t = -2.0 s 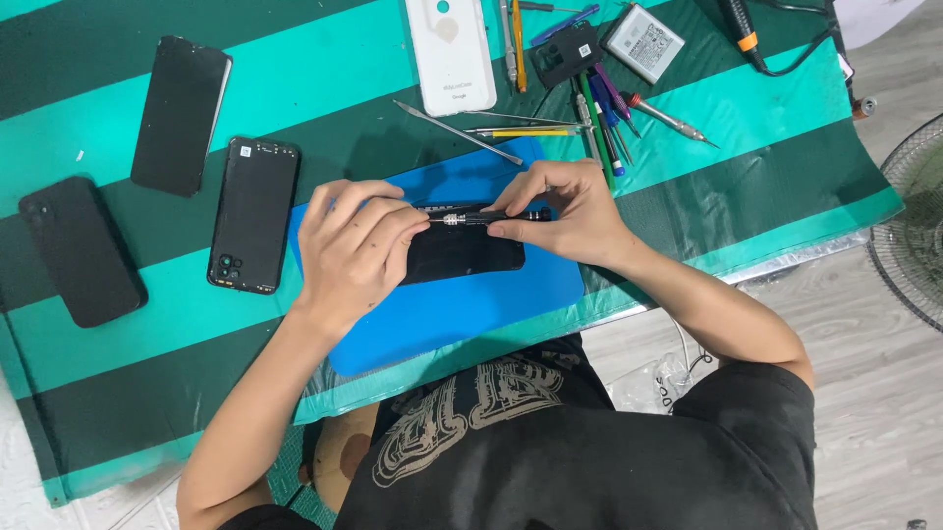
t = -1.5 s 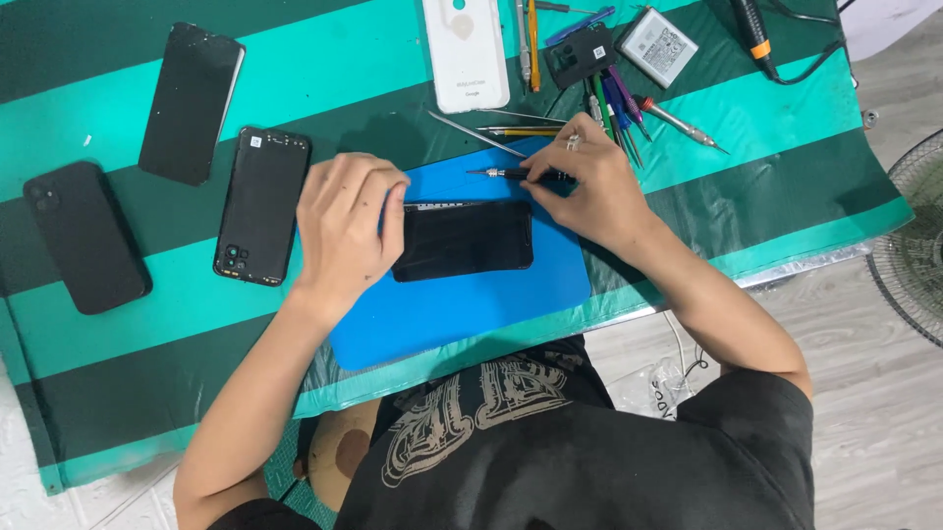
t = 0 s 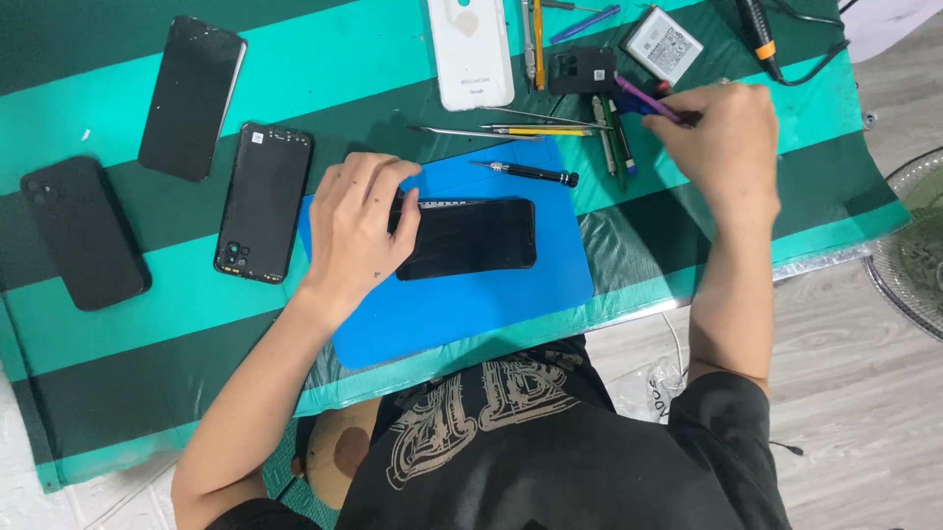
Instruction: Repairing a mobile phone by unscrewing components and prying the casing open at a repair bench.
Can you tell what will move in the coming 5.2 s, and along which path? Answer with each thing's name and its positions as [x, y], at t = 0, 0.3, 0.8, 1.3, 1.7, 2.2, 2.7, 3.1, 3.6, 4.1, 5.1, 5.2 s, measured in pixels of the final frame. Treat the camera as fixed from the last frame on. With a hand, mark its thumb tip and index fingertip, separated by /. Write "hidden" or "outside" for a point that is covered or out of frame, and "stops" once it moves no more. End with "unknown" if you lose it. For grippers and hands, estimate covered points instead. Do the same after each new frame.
purple screwdriver: [648, 100] [618, 130] [508, 231] [504, 238] [503, 247] [498, 247] [372, 133] [372, 133] [368, 148] stops
small blue screwdriver: [634, 105] [598, 140] [554, 218] [503, 227] [506, 238] [499, 231] [368, 125] [366, 123] [363, 132] stops
black screwdriver with blue cap: [620, 140] [620, 140] [620, 140] [620, 140] [620, 140] [620, 140] [640, 136] [624, 123] [612, 90] [469, 234] [474, 258] [479, 251]
green pry tool: [611, 132] [611, 132] [611, 132] [611, 132] [611, 132] [611, 132] [611, 132] [609, 109] [602, 69] [437, 231] [423, 221] [429, 211]
silver screwdriver: [603, 132] [603, 132] [603, 132] [603, 132] [603, 132] [603, 132] [603, 132] [603, 110] [588, 69] [426, 237] [431, 227] [435, 214]
left hand: [411, 183]/[413, 173] [445, 208]/[447, 189] [475, 244]/[485, 230] [486, 264]/[493, 243] [487, 261]/[500, 247] [493, 261]/[496, 247] [344, 142]/[344, 132] [352, 143]/[346, 131] [408, 173]/[397, 158] [471, 240]/[465, 228] [466, 236]/[460, 220] [455, 226]/[456, 223]
right hand: [649, 119]/[659, 105] [619, 145]/[623, 130] [510, 236]/[504, 225] [494, 253]/[503, 242] [493, 265]/[508, 253] [497, 275]/[507, 247] [626, 137]/[642, 127] [628, 156]/[637, 110] [601, 111]/[594, 104] [480, 250]/[457, 252] [493, 246]/[446, 226] [500, 236]/[456, 231]

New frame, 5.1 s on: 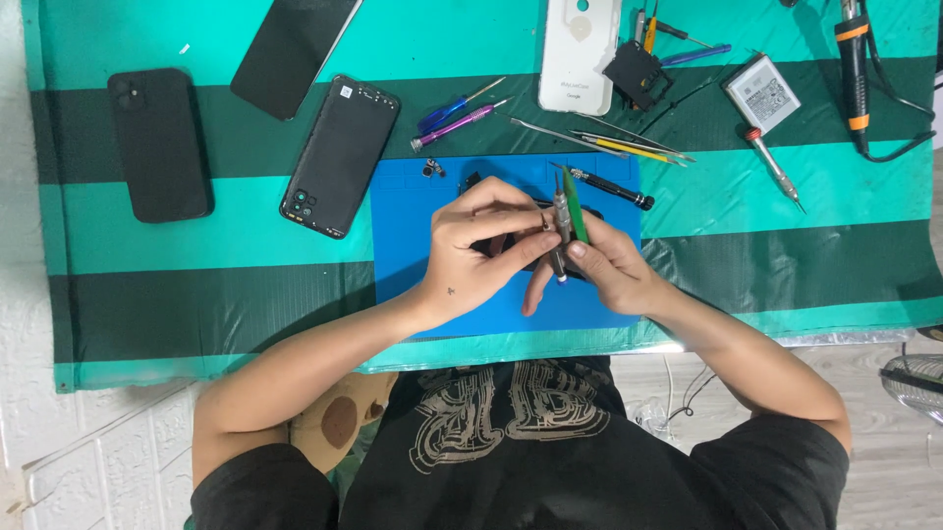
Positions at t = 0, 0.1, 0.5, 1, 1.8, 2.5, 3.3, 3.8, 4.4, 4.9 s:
black screwdriver with blue cap: [557, 256] [564, 251] [549, 215] [551, 208] [567, 206] [594, 216] [612, 217] [645, 174] [664, 151] [733, 141]
green pry tool: [575, 206] [582, 198] [725, 112] [720, 138] stops
silver screwdriver: [563, 215] [569, 203] [712, 121] [689, 139] stops
black phone with loose screen: [508, 240] [508, 240] [508, 240] [508, 240] [508, 240] [508, 240] [508, 240] [540, 238] [530, 235] [519, 185]
left hand: [554, 233]/[555, 216] [549, 221]/[551, 218] [502, 191]/[512, 183] [516, 195]/[519, 185] [529, 207]/[534, 201] [552, 240]/[561, 239] [542, 222]/[556, 217] [531, 273]/[529, 207] [515, 275]/[515, 195] [488, 212]/[546, 205]
right hand: [572, 248]/[532, 219] [582, 240]/[540, 226] [729, 159]/[733, 152] [574, 231]/[579, 213] [603, 199]/[591, 194] [587, 224]/[628, 184] [597, 214]/[638, 170] [643, 175]/[684, 129] [659, 161]/[699, 98] [738, 147]/[794, 82]

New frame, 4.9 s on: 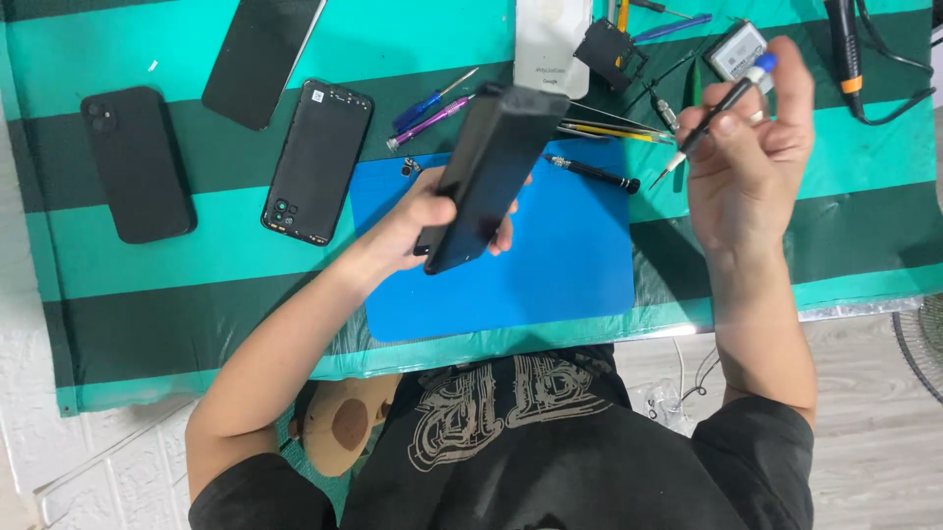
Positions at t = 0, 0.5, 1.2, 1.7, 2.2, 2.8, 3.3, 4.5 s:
black screwdriver with blue cap: [716, 113] [687, 129] [596, 186] [603, 165] [595, 191] [574, 202] [573, 203] [551, 230]
black phone with loose screen: [489, 177] [538, 232] [538, 230] [522, 233] [515, 241] [508, 229] [506, 229] [500, 230]
left hand: [455, 207]/[522, 195] [515, 274]/[525, 197] [510, 250]/[528, 200] [473, 257]/[523, 198] [479, 296]/[529, 220] [507, 286]/[532, 219] stops
right hand: [721, 119]/[777, 46] [672, 130]/[748, 86] [573, 192]/[609, 174] [590, 175]/[619, 143] [575, 208]/[609, 176] [557, 225]/[590, 192] [557, 226]/[587, 192] [553, 247]/[553, 236]

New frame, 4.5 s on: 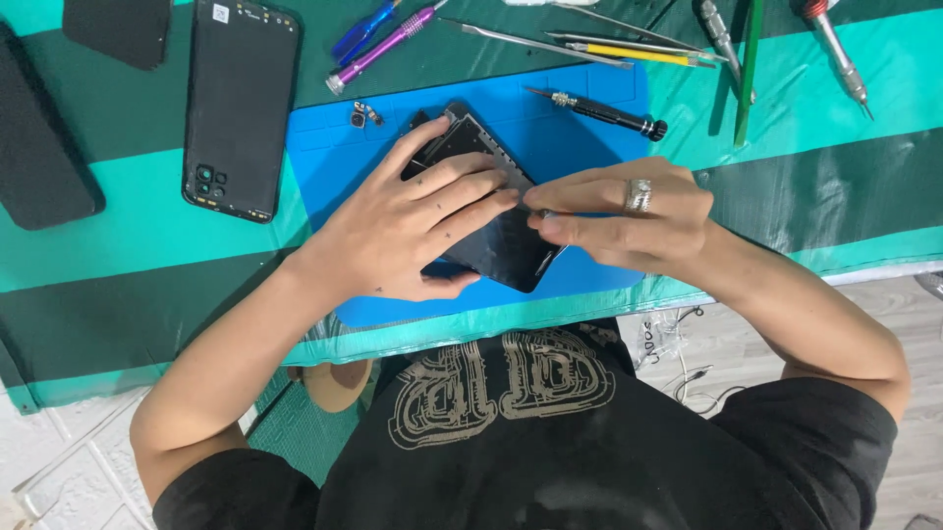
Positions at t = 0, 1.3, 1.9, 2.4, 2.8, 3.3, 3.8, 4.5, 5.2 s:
black screwdriver with blue cap: [544, 215] [552, 194] [563, 180] [566, 177] [563, 180] [570, 175] [570, 172] [560, 190] [543, 218]
right hand: [547, 233]/[546, 227] [573, 178]/[562, 190] [556, 187]/[570, 162] [557, 197]/[569, 154] [547, 214]/[569, 165] [561, 183]/[577, 151] [561, 180]/[578, 148] [553, 202]/[569, 183] [556, 233]/[534, 228]

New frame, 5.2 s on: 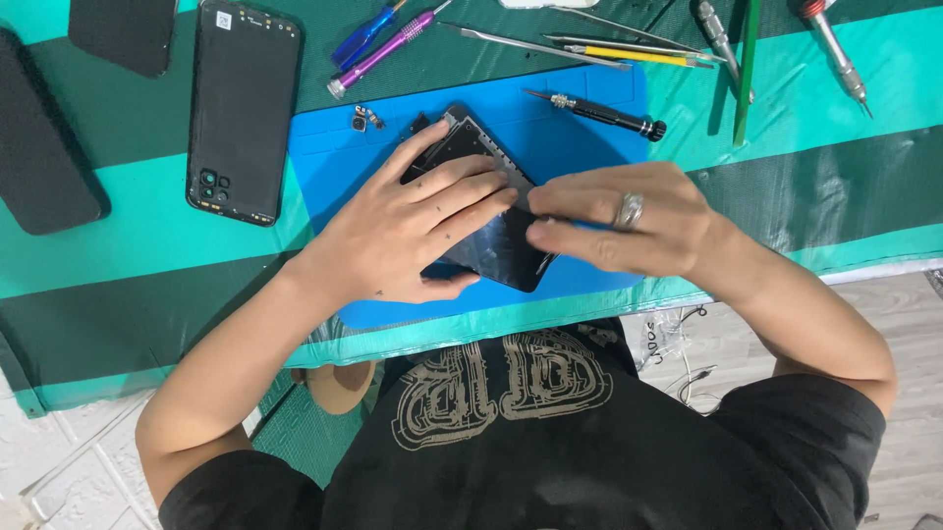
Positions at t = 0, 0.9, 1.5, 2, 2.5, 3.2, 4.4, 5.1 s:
black phone with loose screen: [482, 203] [482, 203] [485, 205] [486, 208] [499, 219] stops
left hand: [488, 276]/[516, 193] [485, 279]/[514, 192] [485, 283]/[513, 194] [486, 278]/[519, 196] [496, 287]/[527, 208] [496, 286]/[535, 207] stops
right hand: [556, 234]/[534, 229] [574, 191]/[541, 204] [560, 194]/[550, 192] [577, 198]/[552, 191] [572, 244]/[568, 213] [580, 233]/[586, 214] [572, 226]/[586, 208] [602, 221]/[578, 206]

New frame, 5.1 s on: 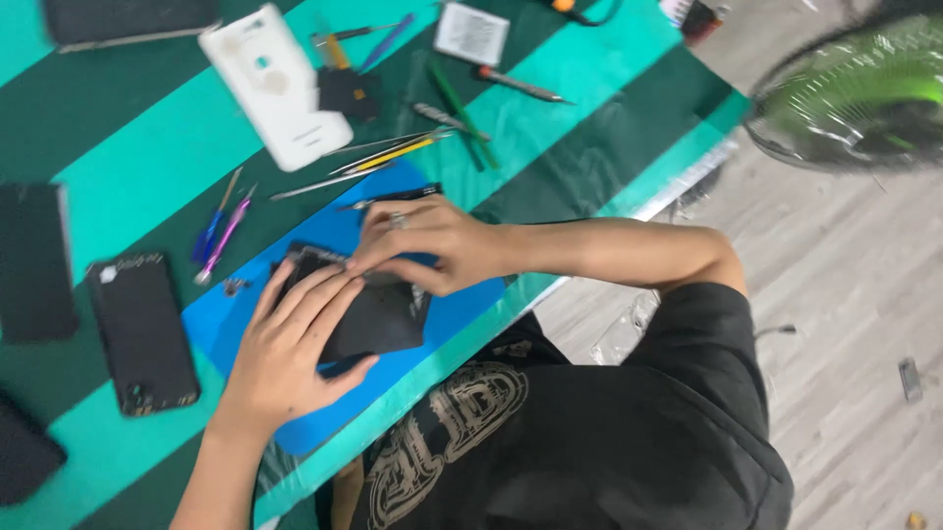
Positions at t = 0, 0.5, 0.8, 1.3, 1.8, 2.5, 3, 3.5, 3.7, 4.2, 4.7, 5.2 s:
black screwdriver with blue cap: hidden hidden [356, 270] [381, 221] [379, 221] [385, 186] [383, 188] [394, 196] [395, 190] [419, 167] [429, 147] [430, 133]
left hand: [379, 353]/[365, 280] [367, 354]/[352, 287] [369, 351]/[353, 285] [371, 350]/[355, 283] [380, 375]/[327, 265] [333, 397]/[316, 362] [621, 367]/[624, 385] [661, 399]/[663, 403] [554, 394]/[558, 425] [361, 375]/[347, 250] [357, 352]/[341, 279] [373, 346]/[336, 263]
right hand: [380, 269]/[349, 269] [355, 267]/[342, 273] [358, 272]/[354, 265] [380, 219]/[382, 182] [369, 233]/[376, 207] [372, 198]/[381, 191] [370, 201]/[380, 200] [381, 206]/[394, 201] [385, 204]/[393, 197] [404, 168]/[407, 158] [407, 147]/[413, 140] [412, 131]/[416, 122]

